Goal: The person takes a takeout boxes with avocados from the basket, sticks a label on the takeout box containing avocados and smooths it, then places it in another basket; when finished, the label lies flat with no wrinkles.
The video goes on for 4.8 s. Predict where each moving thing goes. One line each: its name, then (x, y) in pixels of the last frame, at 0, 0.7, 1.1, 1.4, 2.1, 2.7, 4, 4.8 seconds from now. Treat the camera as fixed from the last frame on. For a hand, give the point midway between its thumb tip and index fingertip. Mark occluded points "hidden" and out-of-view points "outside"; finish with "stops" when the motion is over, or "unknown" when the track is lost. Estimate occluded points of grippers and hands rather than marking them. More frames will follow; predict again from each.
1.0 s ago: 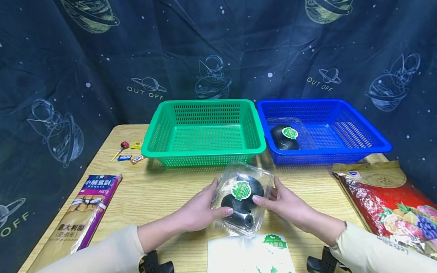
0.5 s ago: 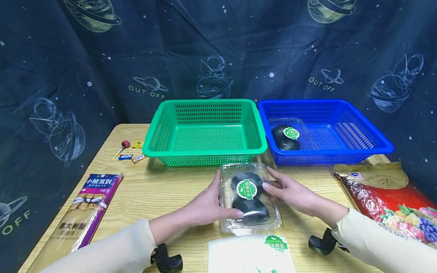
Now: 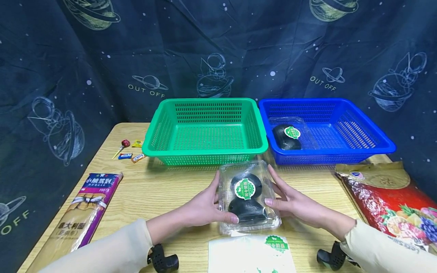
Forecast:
clear takeout box of avocados with green label: (248, 197) (258, 198) (272, 198) (277, 197) (340, 159) (350, 121) (335, 133) (336, 134)
left hand: (222, 190) (231, 183) (262, 142) (269, 138) (268, 139) unknown
right hand: (260, 182) (269, 183) (283, 184) (289, 183) (355, 145) (357, 106) (345, 129) (341, 133)

